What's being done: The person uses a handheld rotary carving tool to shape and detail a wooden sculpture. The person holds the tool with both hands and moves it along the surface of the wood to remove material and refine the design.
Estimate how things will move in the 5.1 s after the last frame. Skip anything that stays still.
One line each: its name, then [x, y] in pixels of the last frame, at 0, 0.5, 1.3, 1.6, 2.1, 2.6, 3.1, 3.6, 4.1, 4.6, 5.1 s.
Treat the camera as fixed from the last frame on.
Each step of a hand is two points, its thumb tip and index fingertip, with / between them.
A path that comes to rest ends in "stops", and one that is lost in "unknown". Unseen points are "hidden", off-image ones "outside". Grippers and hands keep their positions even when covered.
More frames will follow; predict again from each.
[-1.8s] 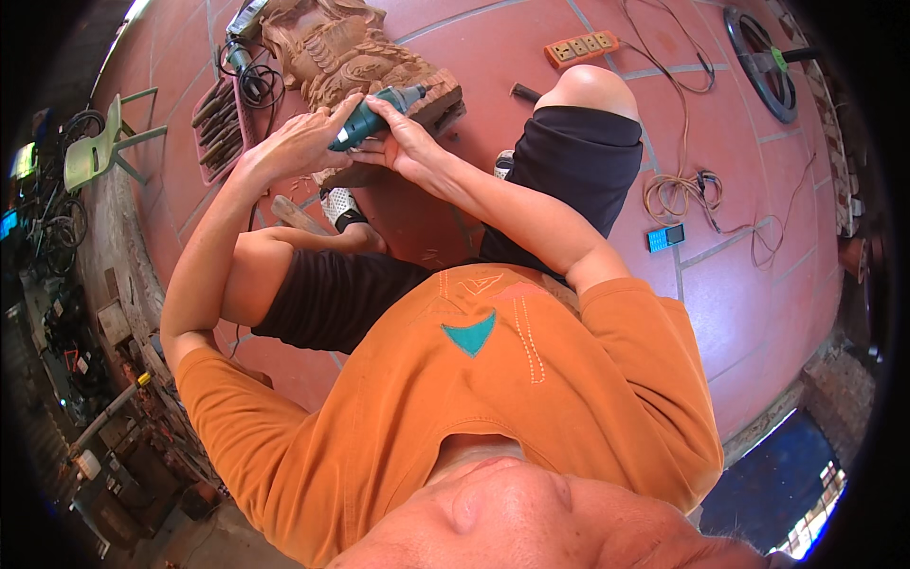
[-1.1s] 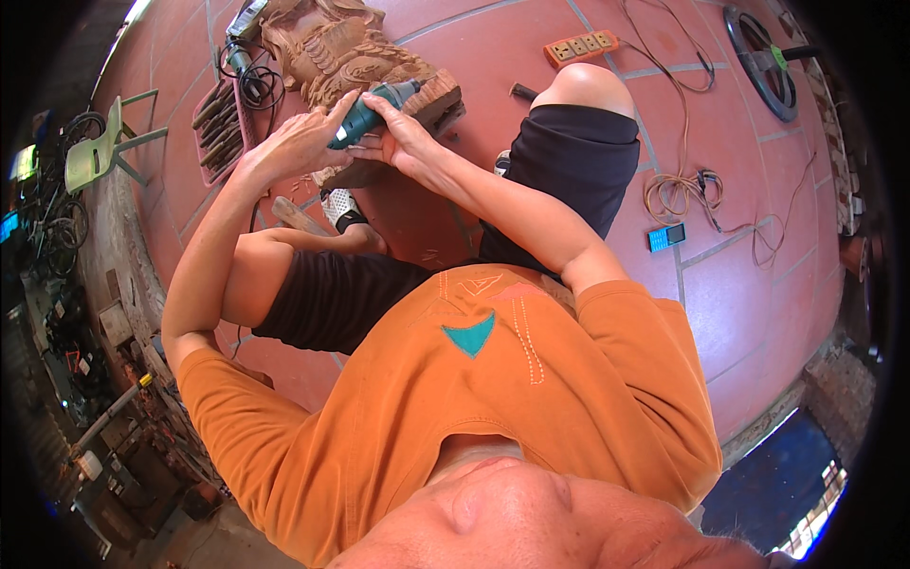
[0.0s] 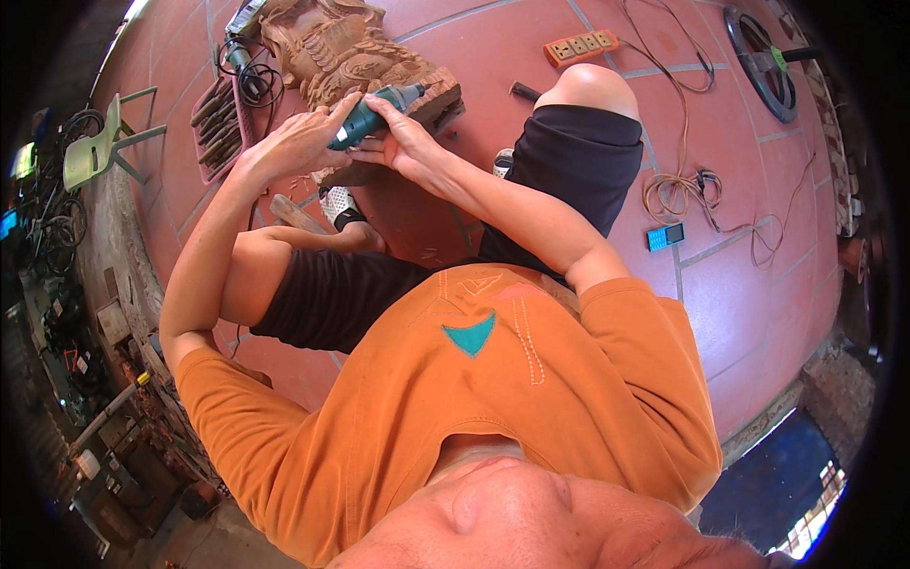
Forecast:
green rotary carving tool: [367, 118] [364, 114] [367, 118] [371, 120] [369, 119] [364, 116] [364, 115] [371, 122] [367, 118] [365, 111] [343, 118]
left hand: [344, 158]/[354, 89] [348, 156]/[351, 90] [343, 160]/[351, 90] [342, 162]/[357, 91] [341, 161]/[356, 91] [348, 158]/[350, 91] [343, 157]/[352, 89] [343, 162]/[357, 92] [343, 161]/[350, 93] [347, 157]/[346, 92] [287, 178]/[292, 112]
right hand: [371, 98]/[362, 105] [368, 95]/[360, 102] [371, 98]/[362, 105] [374, 101]/[363, 108] [372, 101]/[363, 108] [369, 96]/[360, 103] [368, 97]/[360, 104] [375, 102]/[364, 110] [370, 99]/[361, 105] [364, 95]/[356, 101] [354, 85]/[350, 96]

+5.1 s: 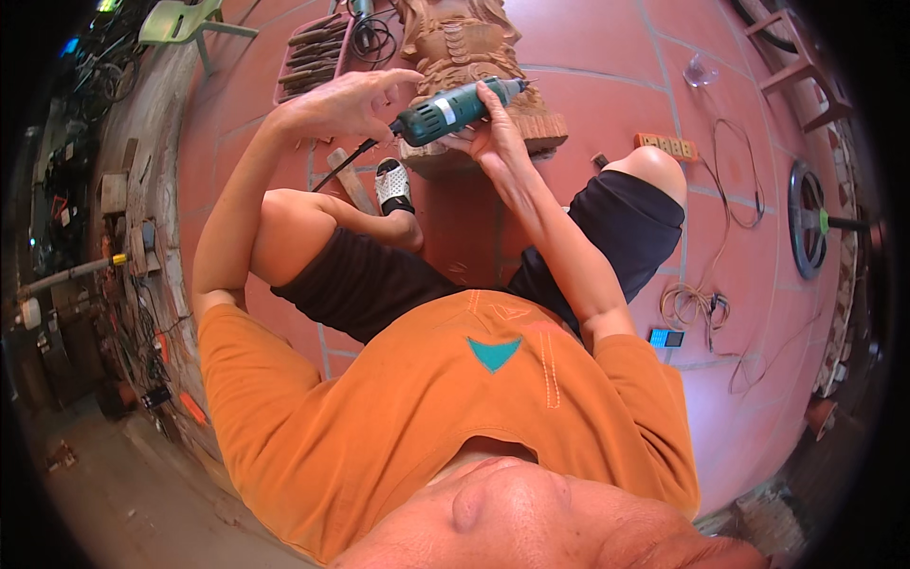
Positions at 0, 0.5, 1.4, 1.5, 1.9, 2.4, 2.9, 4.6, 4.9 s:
green rotary carving tool: [454, 110] [454, 103] [436, 108] [432, 108] [414, 109] [407, 110] [412, 107] [405, 121] [406, 107]
left hand: [386, 136]/[420, 79] [382, 131]/[399, 84] [382, 137]/[403, 100] [380, 138]/[400, 100] [361, 138]/[381, 100] [351, 141]/[375, 100] [350, 135]/[377, 95] [365, 158]/[406, 99] [364, 140]/[408, 82]
right hand: [481, 86]/[466, 93] [483, 77]/[467, 86] [457, 85]/[437, 95] [454, 85]/[434, 94] [434, 91]/[421, 99] [426, 91]/[413, 104] [431, 89]/[417, 101] [420, 102]/[403, 111] [416, 84]/[397, 94]

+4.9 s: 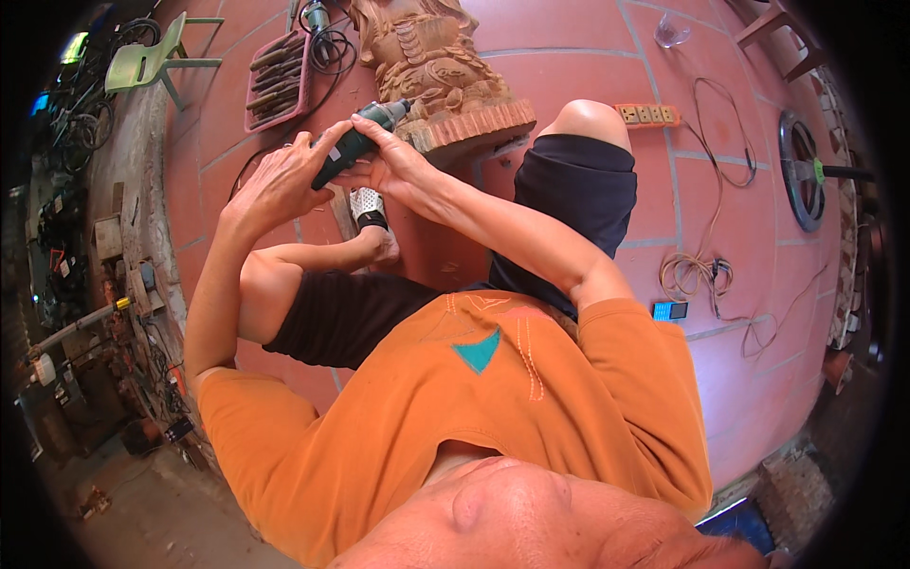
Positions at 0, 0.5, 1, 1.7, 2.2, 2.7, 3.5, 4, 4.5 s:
green rotary carving tool: [354, 144] [345, 123] [364, 98] [371, 91] [370, 89] [366, 91] [361, 95] [359, 103] [358, 105]
left hand: [321, 188]/[346, 121] [315, 167]/[339, 101] [337, 135]/[361, 74] [341, 125]/[367, 69] [341, 124]/[367, 71] [336, 129]/[361, 70] [333, 135]/[357, 74] [331, 143]/[357, 78] [331, 145]/[357, 80]
right hand: [360, 116]/[346, 129] [352, 93]/[338, 114] [374, 71]/[356, 91] [379, 67]/[363, 83] [377, 66]/[360, 82] [374, 67]/[357, 82] [369, 71]/[353, 86] [366, 77]/[349, 95] [367, 78]/[347, 99]

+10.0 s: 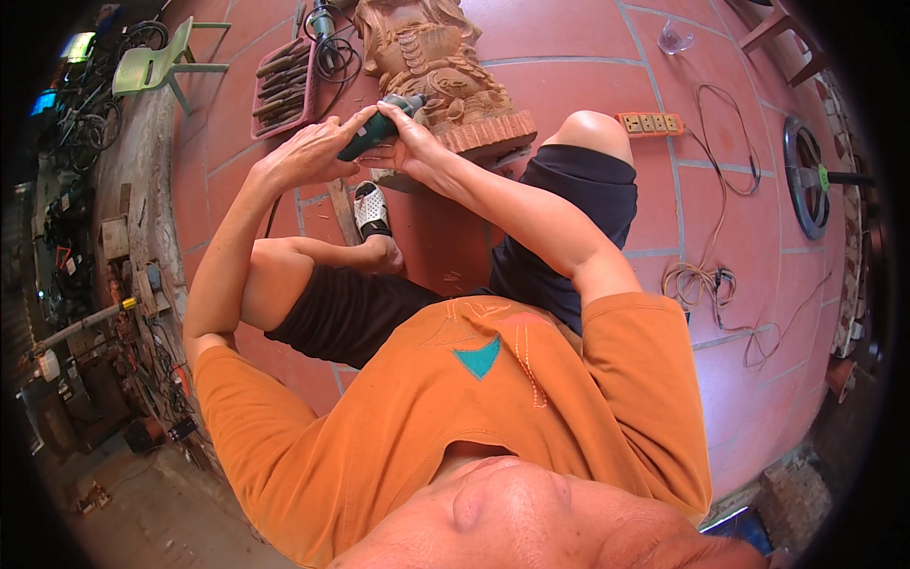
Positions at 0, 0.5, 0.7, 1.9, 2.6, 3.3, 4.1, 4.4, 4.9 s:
green rotary carving tool: [377, 128] [382, 131] [384, 131] [372, 107] [376, 105] [372, 106] [371, 115] [370, 120] [373, 125]
left hand: [349, 167]/[374, 104] [354, 170]/[381, 107] [356, 171]/[381, 107] [347, 147]/[366, 85] [350, 144]/[371, 85] [346, 148]/[365, 85] [346, 159]/[365, 93] [344, 163]/[364, 97] [346, 166]/[365, 101]
right hand: [383, 101]/[368, 118] [388, 106]/[376, 119] [388, 107]/[377, 121] [376, 82]/[365, 96] [380, 81]/[366, 94] [377, 81]/[364, 97] [377, 89]/[362, 107] [376, 93]/[361, 111] [379, 98]/[364, 115]

